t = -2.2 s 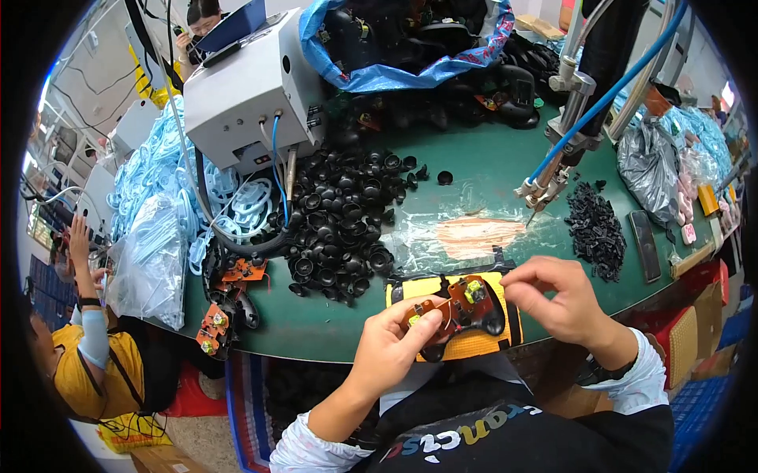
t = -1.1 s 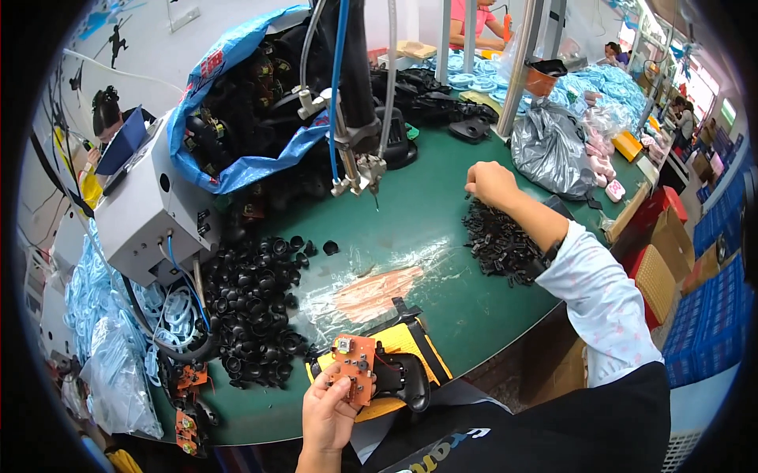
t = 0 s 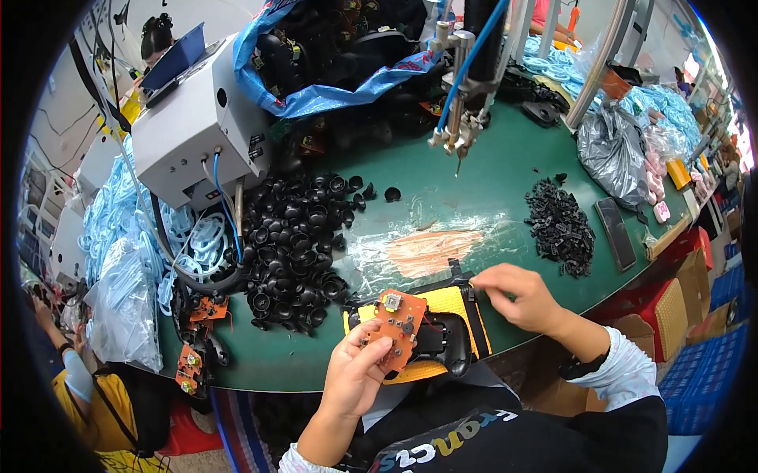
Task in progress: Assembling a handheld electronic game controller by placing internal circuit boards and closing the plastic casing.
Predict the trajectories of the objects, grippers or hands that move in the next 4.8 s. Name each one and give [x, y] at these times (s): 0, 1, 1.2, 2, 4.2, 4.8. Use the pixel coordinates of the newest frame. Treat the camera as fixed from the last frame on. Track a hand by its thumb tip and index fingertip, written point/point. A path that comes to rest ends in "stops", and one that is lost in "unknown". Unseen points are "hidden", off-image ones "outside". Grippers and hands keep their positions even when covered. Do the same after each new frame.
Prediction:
orange circuit board: [397, 329] [421, 326] [422, 327] [434, 333] [427, 332] [426, 332]
black controller back shell: [436, 343] [436, 343] [440, 344] [454, 346] [428, 342] [438, 340]
small black plastic switch piece: [473, 283] [447, 334] [447, 333] hidden hidden hidden
left hand: [384, 339]/[388, 318] [426, 338]/[415, 318] [430, 340]/[413, 318] [432, 343]/[430, 320] [416, 379]/[412, 355] [421, 380]/[415, 356]
right hand: [484, 294]/[475, 287] [453, 338]/[453, 329] [453, 338]/[455, 332] [459, 359]/[454, 281] [450, 328]/[451, 308] [449, 328]/[447, 305]

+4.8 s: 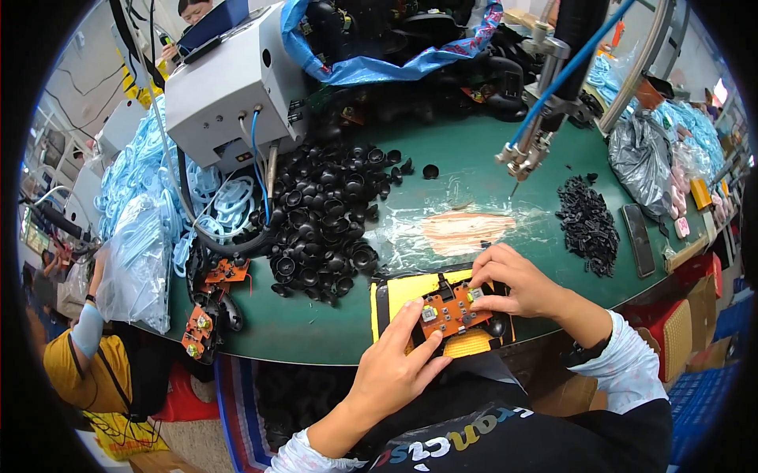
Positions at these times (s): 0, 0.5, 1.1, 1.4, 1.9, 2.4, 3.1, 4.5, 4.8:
black thumbstick cap: hidden hidden hidden hidden [339, 298] [364, 309] [383, 308] [431, 307] [432, 306]
black thumbstick cap: [430, 171] [430, 171] [430, 171] [430, 171] [404, 170] [404, 160] [499, 272] [477, 296] [478, 295]
left hand: [442, 361]/[440, 336] [443, 354]/[444, 335] [339, 310]/[334, 304] [346, 289]/[336, 283] [337, 293]/[341, 281] [369, 311]/[365, 293] [389, 318]/[384, 296] [438, 324]/[439, 304] [434, 326]/[436, 303]
right hand: [476, 310]/[476, 287] [474, 320]/[467, 311] [378, 269]/[374, 264] [372, 234]/[372, 228] [419, 182]/[419, 180] [416, 183]/[414, 182] [508, 288]/[506, 278] [491, 309]/[483, 299] [490, 309]/[485, 299]

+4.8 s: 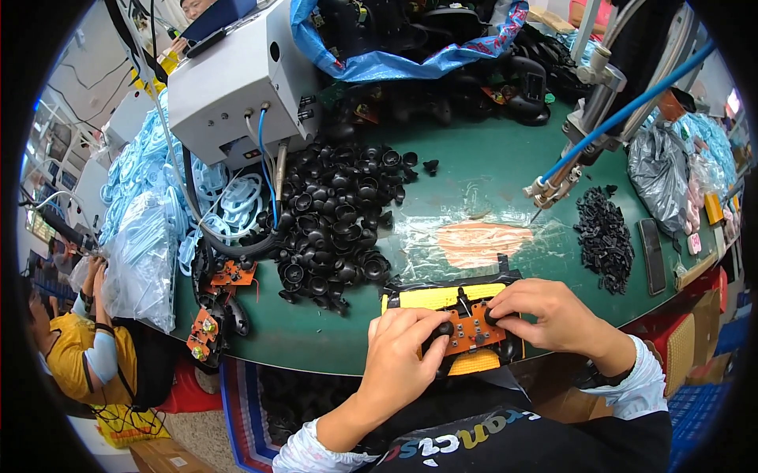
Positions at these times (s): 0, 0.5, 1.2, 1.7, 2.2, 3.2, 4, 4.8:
black controller front shell: hidden hidden [604, 118] [596, 113] [605, 116] [477, 319] [470, 341] [465, 346]
left hand: [444, 341]/[447, 318] [447, 340]/[447, 320] [447, 374]/[438, 308] [410, 349]/[397, 304] [394, 331]/[394, 304] [449, 351]/[408, 285] [450, 365]/[433, 323] [443, 367]/[433, 322]
right hand: [501, 325]/[497, 316] [499, 328]/[497, 318] [565, 138]/[565, 129] [581, 123]/[583, 110] [618, 118]/[623, 105] [501, 332]/[507, 277] [484, 363]/[495, 311] [463, 367]/[463, 324]

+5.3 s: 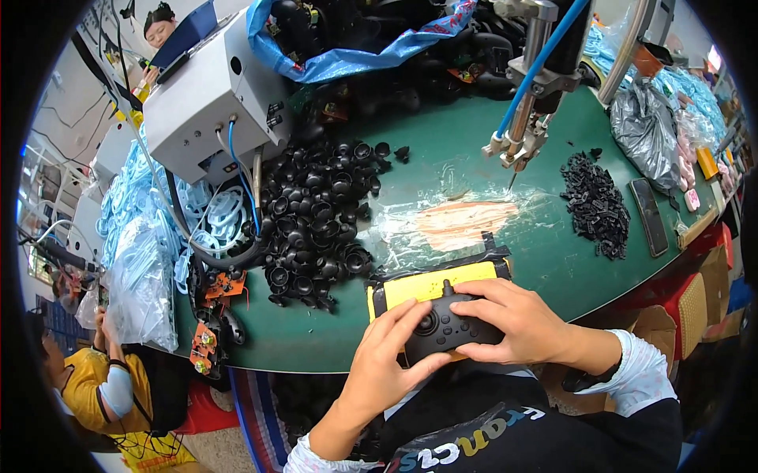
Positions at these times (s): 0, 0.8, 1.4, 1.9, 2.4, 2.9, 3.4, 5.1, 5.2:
orange circuit board: hidden [463, 322] [447, 325] hidden hidden hidden hidden hidden hidden
black controller back shell: [470, 332] [470, 332] [470, 332] hidden hidden hidden [454, 347] [438, 337] [438, 336]
black controller front shell: [454, 325] [494, 279] [488, 288] [453, 328] [456, 328] [458, 327] [454, 332] [436, 320] [436, 319]
left hand: [441, 361]/[422, 302] [459, 336]/[457, 324] [444, 340]/[440, 308] [442, 351]/[415, 303] [450, 359]/[428, 308] [452, 359]/[432, 311] [451, 362]/[435, 316] [422, 349]/[404, 326] [423, 349]/[405, 327]
right hand: [464, 349]/[458, 308] [513, 308]/[512, 255] [508, 319]/[512, 264] [467, 353]/[462, 310] [473, 353]/[464, 311] [476, 352]/[463, 313] [470, 352]/[466, 312] [463, 340]/[456, 303] [463, 341]/[458, 306]

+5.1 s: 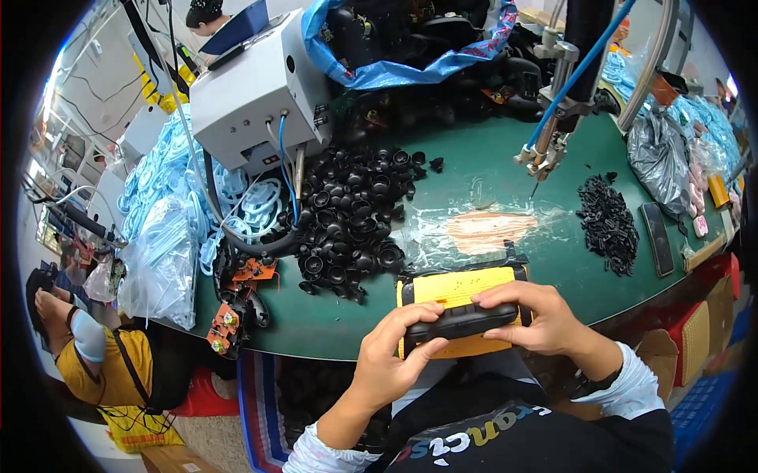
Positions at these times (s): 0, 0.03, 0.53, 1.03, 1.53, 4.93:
black controller back shell: [462, 329] [462, 328] [481, 290] [480, 311] [470, 306] [478, 304]
black controller front shell: [461, 315] [461, 314] [480, 276] hidden hidden hidden
hanging power screwdriver with blue hose: [574, 77] [574, 77] [574, 77] [574, 77] [653, 112] [524, 353]
left hand: [445, 341]/[431, 318] [445, 341]/[432, 319] [458, 312]/[450, 286] [468, 353]/[481, 330] [460, 331]/[501, 305] [473, 305]/[461, 277]
right hand: [483, 336]/[480, 300] [483, 336]/[482, 302] [501, 306]/[502, 273] [538, 306]/[538, 280] [644, 93]/[607, 86] [532, 472]/[679, 32]

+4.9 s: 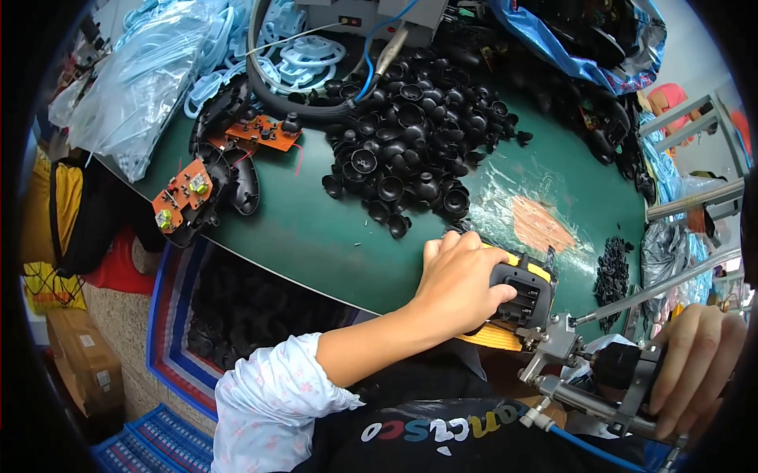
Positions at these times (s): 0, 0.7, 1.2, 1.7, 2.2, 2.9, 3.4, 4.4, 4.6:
black controller back shell: [509, 296] [513, 304] [537, 317] [545, 342] hidden hidden hidden hidden hidden
black controller front shell: hidden hidden [540, 302] [550, 323] hidden hidden hidden hidden hidden
hanging power screwdriver with blue hose: [634, 370] [715, 275] [706, 149] stops
black controller back shell: [617, 131] [617, 131] [617, 131] hidden hidden hidden [652, 185] [519, 353] [499, 354]
orange circuit board: hidden hidden hidden hidden hidden hidden [610, 210] [508, 305] [499, 305]
left hand: [508, 294]/[505, 259] [477, 342]/[520, 293] [510, 342]/[528, 291] [523, 357]/[536, 309] [291, 399]/[307, 348] [382, 307]/[388, 290] [399, 296]/[407, 280] [449, 359]/[472, 351] [445, 359]/[469, 353]

